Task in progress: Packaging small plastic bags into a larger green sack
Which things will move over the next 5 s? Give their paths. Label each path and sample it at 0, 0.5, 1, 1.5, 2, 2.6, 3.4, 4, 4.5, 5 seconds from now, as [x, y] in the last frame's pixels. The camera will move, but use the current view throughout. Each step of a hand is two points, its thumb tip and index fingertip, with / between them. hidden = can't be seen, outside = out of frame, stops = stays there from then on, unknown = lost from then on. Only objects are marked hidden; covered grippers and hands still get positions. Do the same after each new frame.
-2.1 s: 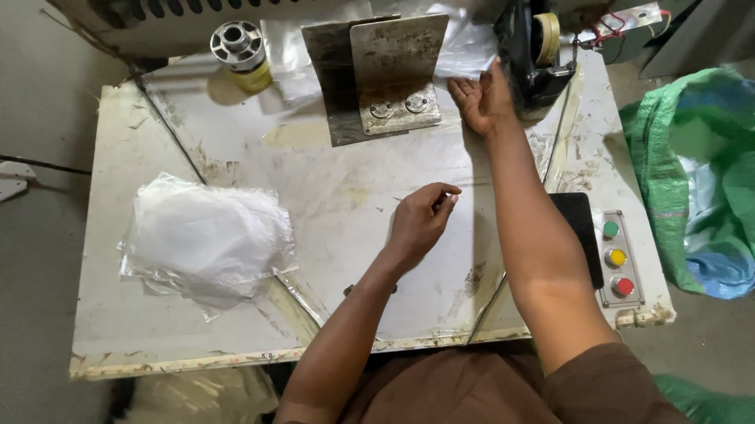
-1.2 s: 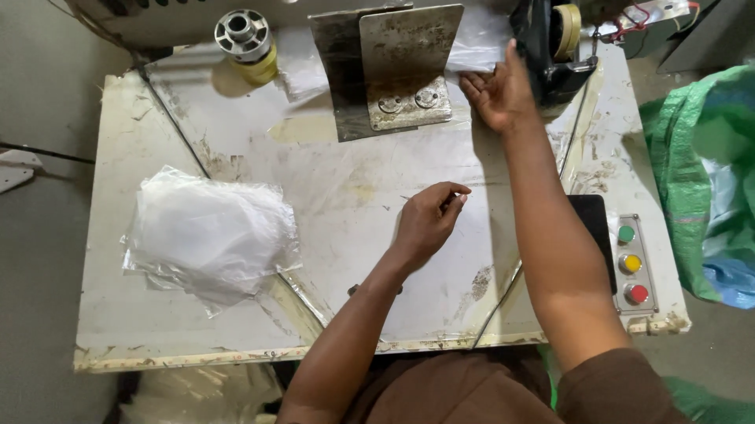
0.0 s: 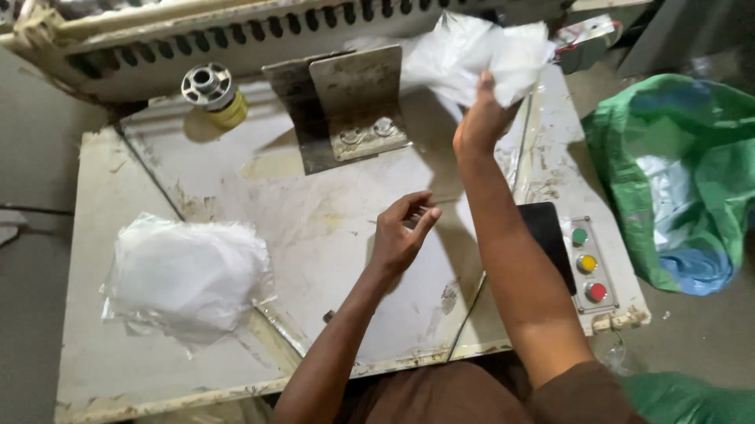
bundle of clear plastic bags: [472, 59] [552, 175] [401, 257] [404, 256] [399, 267] [393, 275] [326, 239] [401, 244] [414, 376] [399, 388]
left hand: [439, 209]/[435, 191] [455, 120]/[459, 118] [302, 292]/[245, 278] [363, 276]/[346, 230] [359, 284]/[359, 272] [345, 298]/[338, 288] [348, 277]/[345, 286] [374, 276]/[378, 265] [386, 408]/[390, 422] [385, 418]/[377, 369]
right hand: [487, 73]/[512, 70] [605, 238]/[608, 218] [474, 245]/[485, 233] [447, 268]/[443, 219] [434, 252]/[423, 239] [449, 256]/[447, 256] [451, 196]/[486, 158] [400, 263]/[408, 254] [446, 385]/[423, 375] [425, 374]/[397, 382]

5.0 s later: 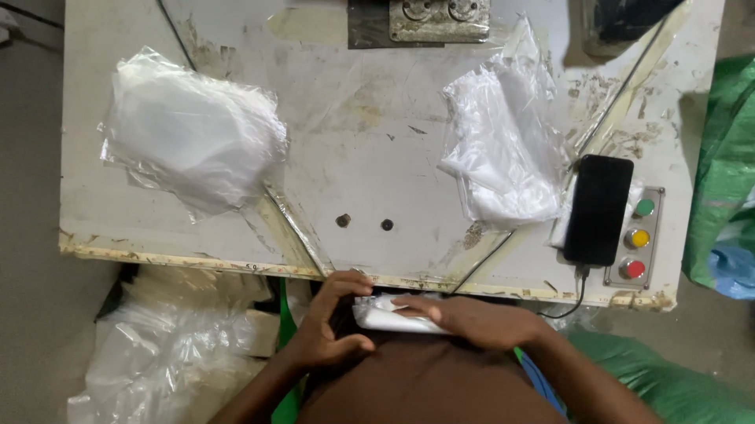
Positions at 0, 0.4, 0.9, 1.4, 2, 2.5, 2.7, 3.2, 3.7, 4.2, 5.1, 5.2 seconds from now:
bundle of clear plastic bags: [395, 314] [414, 236] [429, 223] [393, 214] [427, 195] [382, 203] [402, 222] [388, 225] [397, 225] [410, 272] [388, 194] [403, 209]
single clear plastic bag: hidden hidden [150, 156] [184, 175] [368, 197] [368, 209] [389, 228] [376, 218] [389, 220] [410, 274] [401, 211] [414, 226]
left hand: [374, 338]/[376, 290] [387, 235]/[361, 199] [321, 198]/[314, 160] [280, 193]/[288, 192] [393, 233]/[392, 204] [434, 275]/[458, 262] [393, 243]/[383, 198] [395, 243]/[383, 200] [388, 243]/[362, 196] [400, 255]/[396, 250] [380, 228]/[400, 212] [393, 243]/[411, 227]
right hand: [428, 312]/[392, 305] [437, 238]/[433, 231] [417, 236]/[418, 214] [379, 230]/[383, 206] [434, 217]/[414, 187] [426, 229]/[414, 223] [405, 225]/[406, 228] [387, 263]/[387, 211] [404, 231]/[404, 195] [420, 254]/[406, 240] outside outside

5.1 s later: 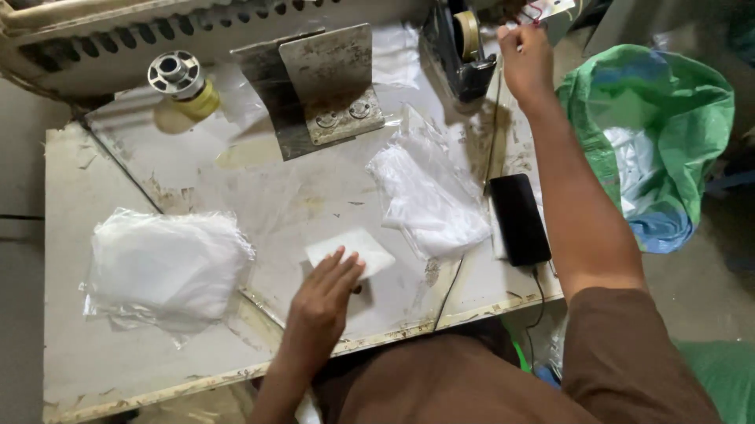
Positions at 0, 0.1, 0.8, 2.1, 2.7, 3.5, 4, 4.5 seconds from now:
bundle of clear plastic bags: [350, 256] [367, 265] [387, 261] [425, 219] stops
bundle of clear plastic bags: [428, 191] [428, 191] [428, 191] [422, 194] [402, 216] [411, 380] [391, 372] [370, 295]
single clear plastic bag: [350, 256] [367, 265] [387, 261] hidden hidden hidden hidden hidden
left hand: [349, 283]/[360, 264] [364, 293]/[374, 275] [414, 289]/[407, 280] [360, 199]/[379, 196] [409, 240]/[376, 198] [381, 390]/[391, 372] [346, 386]/[362, 366] [347, 306]/[312, 281]
right hand: [500, 29]/[498, 40] [487, 29]/[473, 63] [420, 267]/[421, 254] [436, 200]/[436, 187] [412, 203]/[409, 192] [430, 367]/[413, 369] [402, 363]/[373, 366] [387, 292]/[390, 292]

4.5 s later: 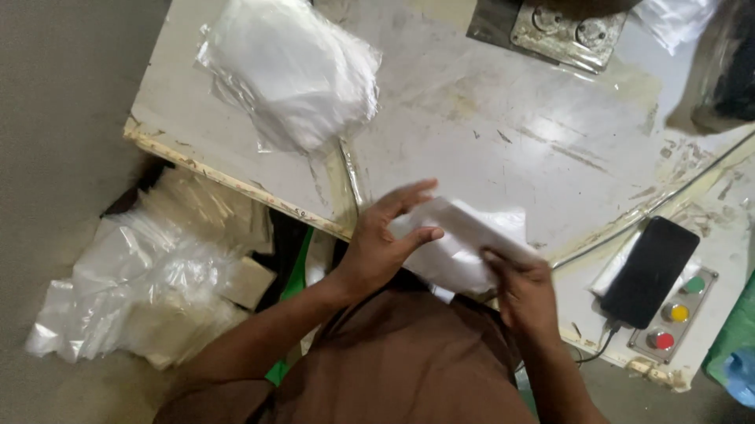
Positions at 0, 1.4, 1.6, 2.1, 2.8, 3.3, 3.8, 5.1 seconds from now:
bundle of clear plastic bags: [466, 241] [488, 152] [498, 157] [504, 174] [469, 161] [479, 188] [471, 186] [464, 260]
single clear plastic bag: hidden [283, 70] [291, 71] [484, 168] [469, 160] [480, 188] [471, 185] [466, 259]
left hand: [446, 239]/[427, 190] [327, 130]/[323, 124] [318, 117]/[319, 109] [426, 181]/[433, 176] [525, 193]/[536, 180] [480, 201]/[478, 154] [477, 202]/[481, 157] [462, 239]/[461, 222]
right hand: [484, 251]/[487, 252] [475, 175]/[483, 145] [493, 169]/[502, 145] [543, 187]/[520, 161] [500, 194]/[497, 186] [480, 197]/[477, 179] [461, 217]/[484, 170] [481, 241]/[483, 229]

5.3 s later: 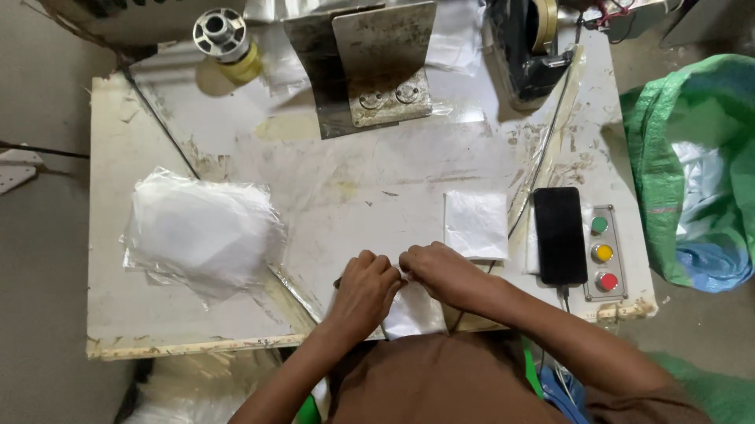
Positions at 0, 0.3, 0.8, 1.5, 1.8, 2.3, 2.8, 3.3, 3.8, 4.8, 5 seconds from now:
bundle of clear plastic bags: [475, 225] [475, 225] [475, 225] [475, 225] [475, 225] [478, 223] [481, 227] [655, 154] hidden hidden hidden
bundle of clear plastic bags: [413, 306] [398, 262] [371, 242] [411, 227] [422, 228] [481, 208] [487, 220] [666, 149] hidden hidden hidden
long bundle of clear plastic bags: hidden hidden [450, 31] [450, 31] [450, 31] [450, 31] [450, 31] [450, 31] [450, 31] [450, 31] [440, 13]
left hand: [401, 285]/[393, 283] [388, 266]/[393, 260] [379, 262]/[391, 243] [434, 253]/[428, 241] [434, 247]/[445, 235] [474, 216]/[461, 176] [483, 242]/[475, 196] [445, 224]/[445, 182] [385, 210]/[380, 187] [383, 209]/[384, 190] [385, 208]/[387, 193]
right hand: [414, 276]/[407, 271] [402, 261]/[403, 254] [551, 32]/[557, 63] [439, 231]/[444, 216] [444, 249]/[453, 245] [486, 238]/[504, 219] [482, 247]/[524, 214] [679, 204]/[677, 195] [539, 124]/[545, 98] [473, 19]/[458, 38] outside/[446, 14]

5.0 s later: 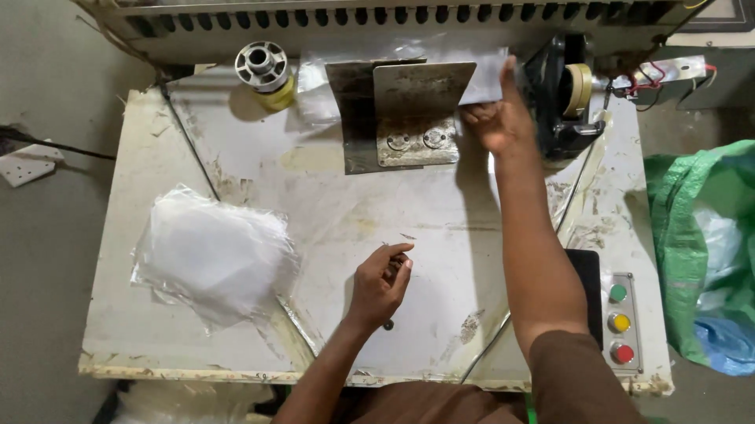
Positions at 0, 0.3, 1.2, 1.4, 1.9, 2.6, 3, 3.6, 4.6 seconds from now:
long bundle of clear plastic bags: [478, 77] [469, 69] [582, 246] [513, 254] [424, 270] [420, 274] [417, 297] [408, 271] [403, 265]
left hand: [408, 262]/[412, 247] [408, 262]/[414, 254] [526, 162]/[541, 163] [446, 207]/[444, 192] [394, 302]/[382, 263] [389, 290]/[385, 260] [376, 297]/[379, 291] [347, 285]/[344, 281] [337, 286]/[332, 284]
right hand: [507, 63]/[483, 77] [460, 71]/[459, 68] [621, 294]/[643, 284] [588, 335]/[610, 320] [489, 263]/[509, 245] [448, 288]/[456, 257] [458, 290]/[458, 291] [471, 271]/[472, 269] [471, 270]/[479, 270]

